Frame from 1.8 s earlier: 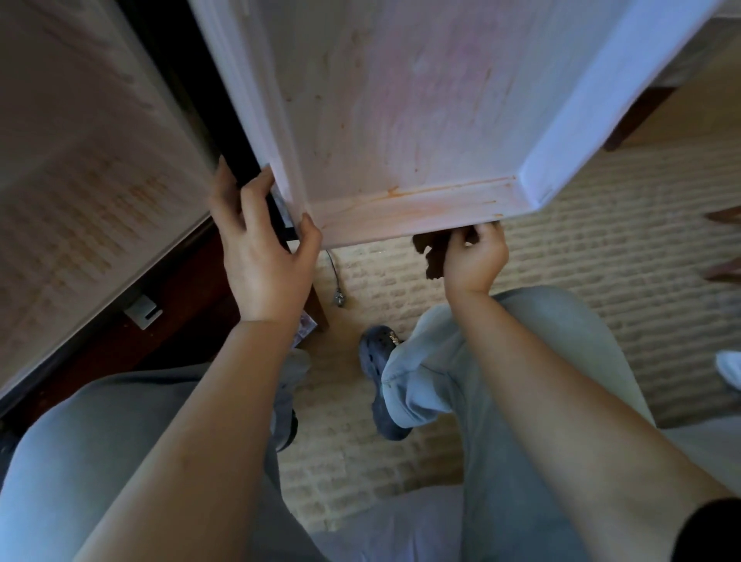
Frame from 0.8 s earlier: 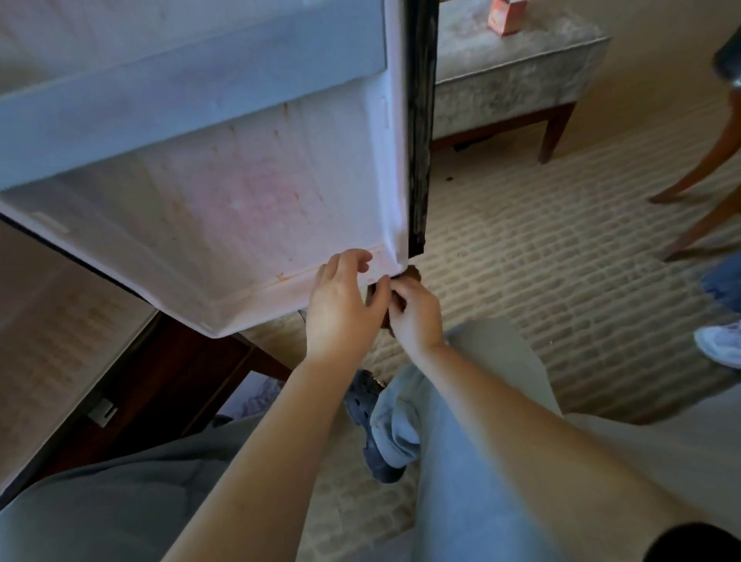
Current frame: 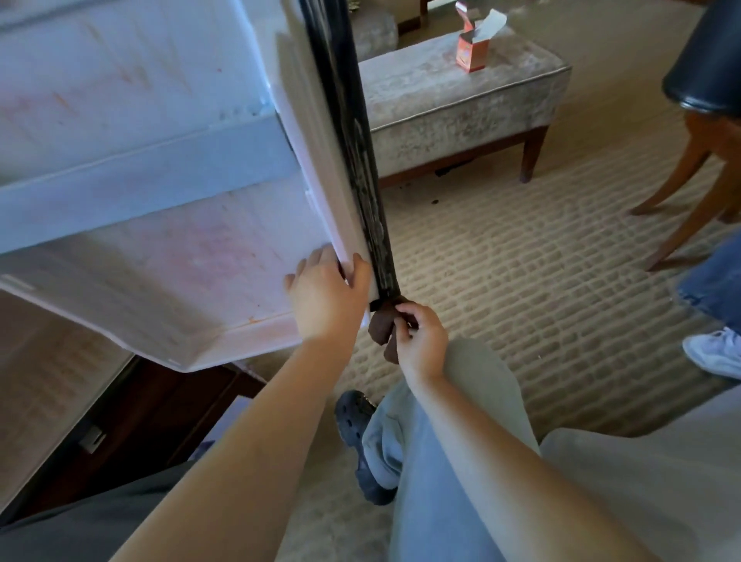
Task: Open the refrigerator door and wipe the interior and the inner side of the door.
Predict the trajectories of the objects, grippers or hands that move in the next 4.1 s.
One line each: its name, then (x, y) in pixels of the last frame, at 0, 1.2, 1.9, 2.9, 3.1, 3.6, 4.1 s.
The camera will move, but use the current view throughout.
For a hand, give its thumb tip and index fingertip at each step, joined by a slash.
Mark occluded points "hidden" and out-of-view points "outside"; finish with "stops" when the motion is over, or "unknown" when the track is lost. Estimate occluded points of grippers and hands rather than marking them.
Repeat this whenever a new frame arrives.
brown cleaning cloth: (387, 326) (383, 354) (379, 356) (378, 340) (372, 346) (351, 292) (342, 217)
mini fridge door: (185, 191) (143, 222) (152, 218) (137, 225) (112, 232) (97, 235) (86, 231)
left hand: (351, 258)/(344, 289) (348, 310)/(331, 341) (345, 307)/(325, 334) (331, 300)/(319, 335) (305, 275)/(295, 302) (190, 232)/(180, 204) (199, 189)/(191, 155)
right hand: (399, 320)/(396, 308) (396, 315)/(391, 316) (389, 317)/(393, 320) (383, 286)/(379, 283) (398, 295)/(365, 297) (369, 284)/(357, 233) (373, 154)/(341, 135)

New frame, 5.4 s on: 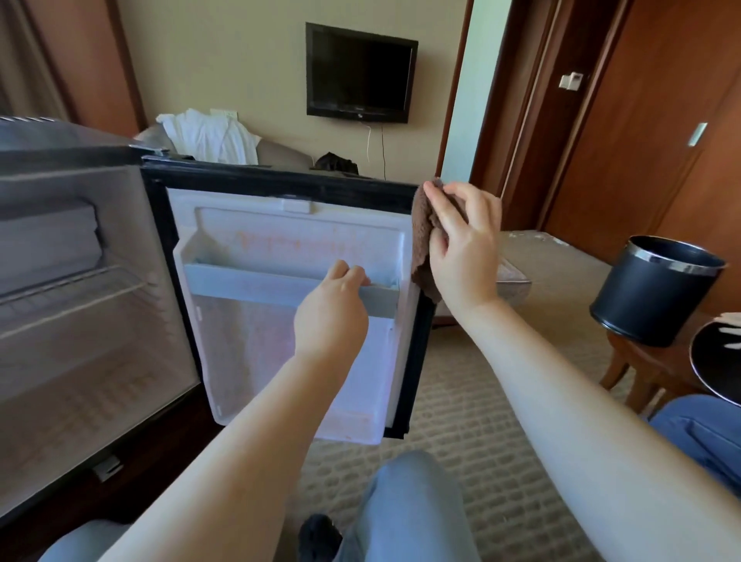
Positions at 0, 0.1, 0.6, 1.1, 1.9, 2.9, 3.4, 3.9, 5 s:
brown cleaning cloth: (424, 241) (419, 261) (426, 275) (429, 272) (425, 266) (406, 225) (396, 251) (362, 255) (326, 218)
mini fridge door: (299, 301) (299, 301) (299, 301) (299, 301) (301, 301) (307, 294) (308, 291) (307, 289) (308, 284)
left hand: (338, 294)/(360, 278) (338, 294)/(360, 279) (340, 287)/(360, 277) (343, 284)/(360, 278) (339, 282)/(356, 280) (268, 264)/(254, 276) (276, 259)/(254, 267) (269, 254)/(259, 257) (227, 281)/(224, 277)
right hand: (451, 219)/(437, 179) (443, 251)/(428, 215) (450, 265)/(438, 229) (455, 258)/(444, 219) (444, 245)/(429, 218) (420, 221)/(412, 204) (421, 208)/(411, 206) (381, 208)/(375, 211) (273, 203)/(253, 176)

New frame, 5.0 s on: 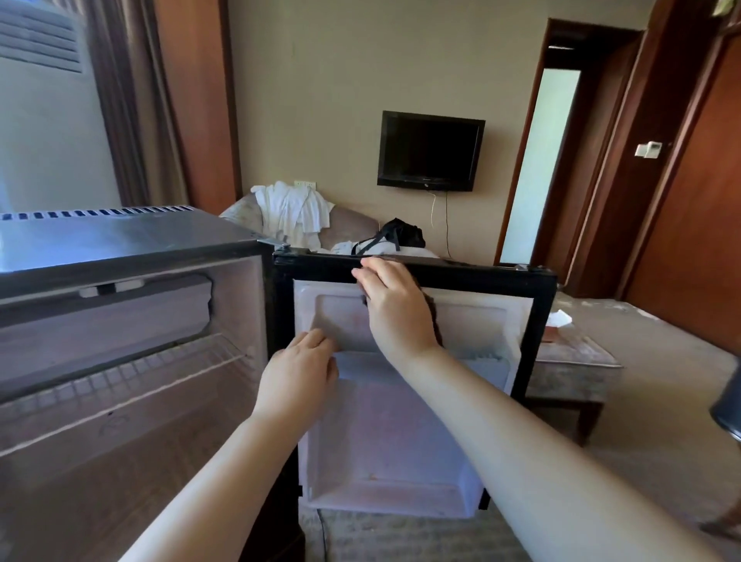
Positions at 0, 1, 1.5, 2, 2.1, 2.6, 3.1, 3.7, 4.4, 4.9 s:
brown cleaning cloth: (428, 315) (372, 320) (308, 310) (400, 323) (375, 313) (286, 314) (301, 359) (328, 340) (311, 295) (311, 314)
mini fridge door: (405, 380) (398, 383) (406, 378) (403, 371) (406, 372) (403, 370) (388, 357) (391, 353) (389, 348) (380, 350)
left hand: (326, 370)/(326, 368) (310, 379)/(332, 352) (309, 389)/(335, 354) (319, 375)/(343, 340) (301, 370)/(322, 348) (218, 394)/(233, 384) (216, 408)/(231, 407) (251, 419)/(266, 410) (219, 404)/(233, 405) (221, 418)/(237, 411)
right hand: (378, 298)/(363, 273) (379, 314)/(372, 302) (322, 302)/(310, 298) (410, 325)/(401, 311) (386, 294)/(380, 284) (308, 319)/(298, 330) (296, 335)/(298, 321) (292, 346)/(288, 340) (274, 318)/(270, 309) (280, 319)/(278, 289)

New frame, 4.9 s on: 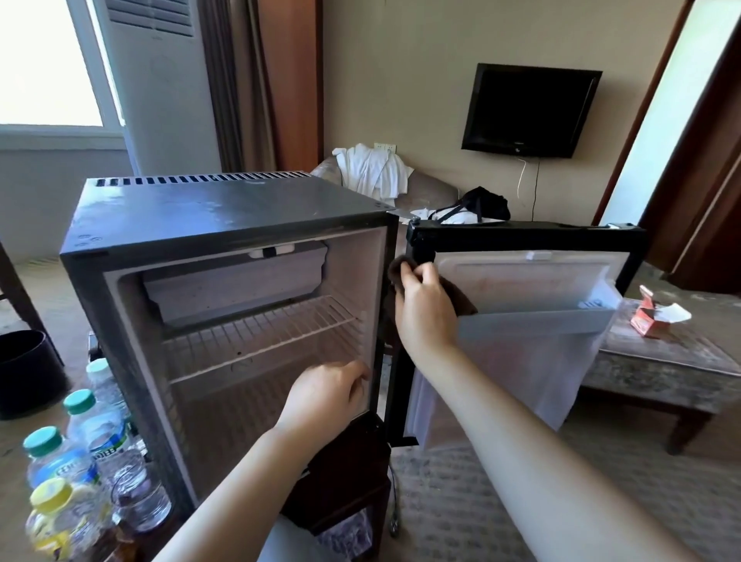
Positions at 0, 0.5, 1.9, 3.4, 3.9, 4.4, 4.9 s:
brown cleaning cloth: (438, 287) (400, 289) (687, 317) (554, 340) (518, 327) (501, 329) (448, 308)
mini fridge door: (509, 331) (512, 330) (535, 374) stops
left hand: (360, 375)/(369, 370) (355, 356)/(365, 349) (460, 332)/(449, 337) (445, 360)/(450, 345) (445, 358)/(452, 340) (436, 362)/(447, 341) (407, 342)/(432, 308)
right hand: (407, 289)/(406, 260) (416, 282)/(419, 248) (662, 317)/(649, 294) (578, 347)/(548, 343) (553, 326)/(533, 321) (535, 333)/(507, 319) (463, 308)/(455, 309)

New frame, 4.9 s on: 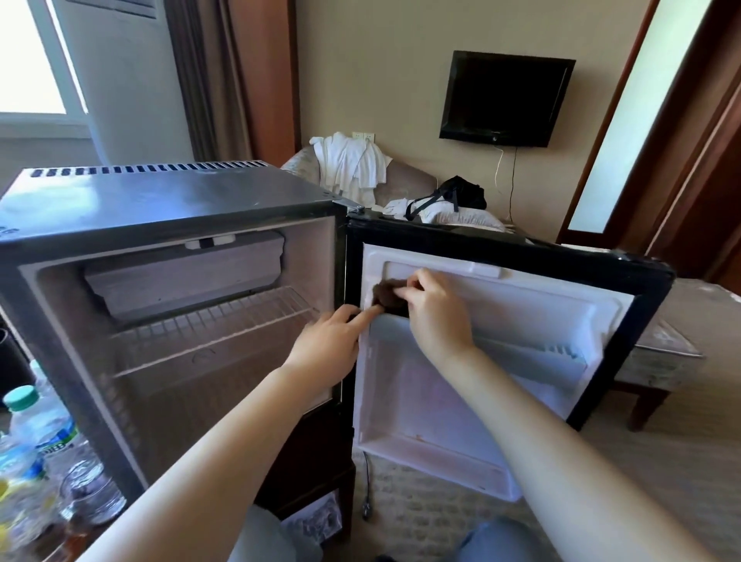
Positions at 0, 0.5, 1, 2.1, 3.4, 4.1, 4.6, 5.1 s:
brown cleaning cloth: (391, 297) (419, 288) (423, 303) (478, 295) (535, 309) (413, 304) (549, 312) (426, 298)
mini fridge door: (475, 357) (475, 346) (474, 347) (469, 337) stops
left hand: (351, 331)/(377, 296) (365, 337)/(382, 295) (363, 337)/(380, 295) (369, 330)/(388, 291) (377, 337)/(390, 297) (369, 325)/(391, 284) (389, 289)/(375, 285) (390, 288)/(377, 306)
right hand: (405, 296)/(400, 297) (441, 279)/(426, 268) (453, 311)/(447, 305) (520, 305)/(516, 282) (563, 329)/(564, 322) (436, 307)/(413, 295) (582, 334)/(572, 312) (417, 322)/(403, 300)

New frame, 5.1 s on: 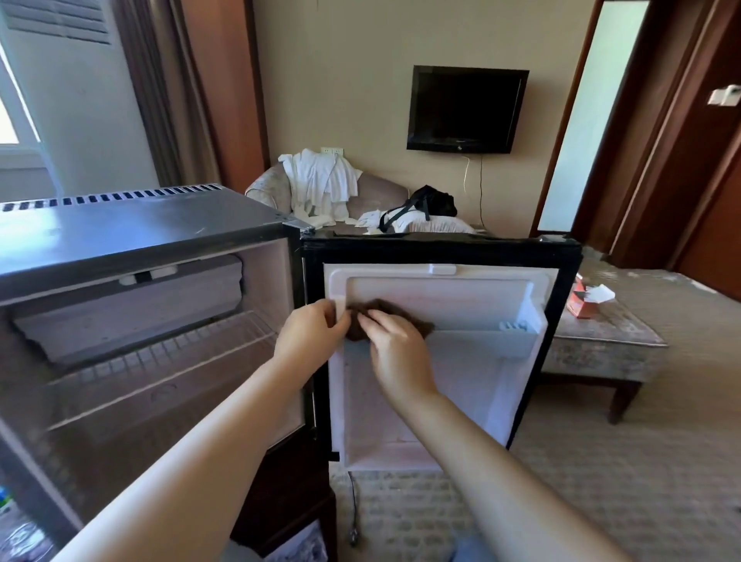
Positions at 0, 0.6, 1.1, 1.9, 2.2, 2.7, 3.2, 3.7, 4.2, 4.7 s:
brown cleaning cloth: (384, 316) (504, 311) (413, 315) (382, 349) (393, 492) (390, 555) (391, 529) (398, 420) (380, 367) (375, 434)
mini fridge door: (431, 351) (430, 353) (429, 347) (438, 349) (440, 351) (440, 351) (440, 351) (442, 340) (436, 325) (425, 322)
left hand: (347, 308)/(335, 328) (344, 311)/(329, 335) (349, 327)/(335, 348) (327, 361)/(327, 367) (336, 429)/(339, 433) outside/(377, 498) (386, 514)/(388, 501) (343, 426)/(335, 416) (352, 421)/(338, 423) (357, 416)/(346, 420)
right hand: (377, 342)/(362, 319) (543, 325)/(522, 305) (431, 311)/(417, 300) (409, 420)/(383, 405) (424, 464)/(395, 453) (427, 538)/(394, 525) outside/(407, 514) (406, 423)/(409, 401) (370, 378)/(364, 357) (360, 444)/(363, 424)

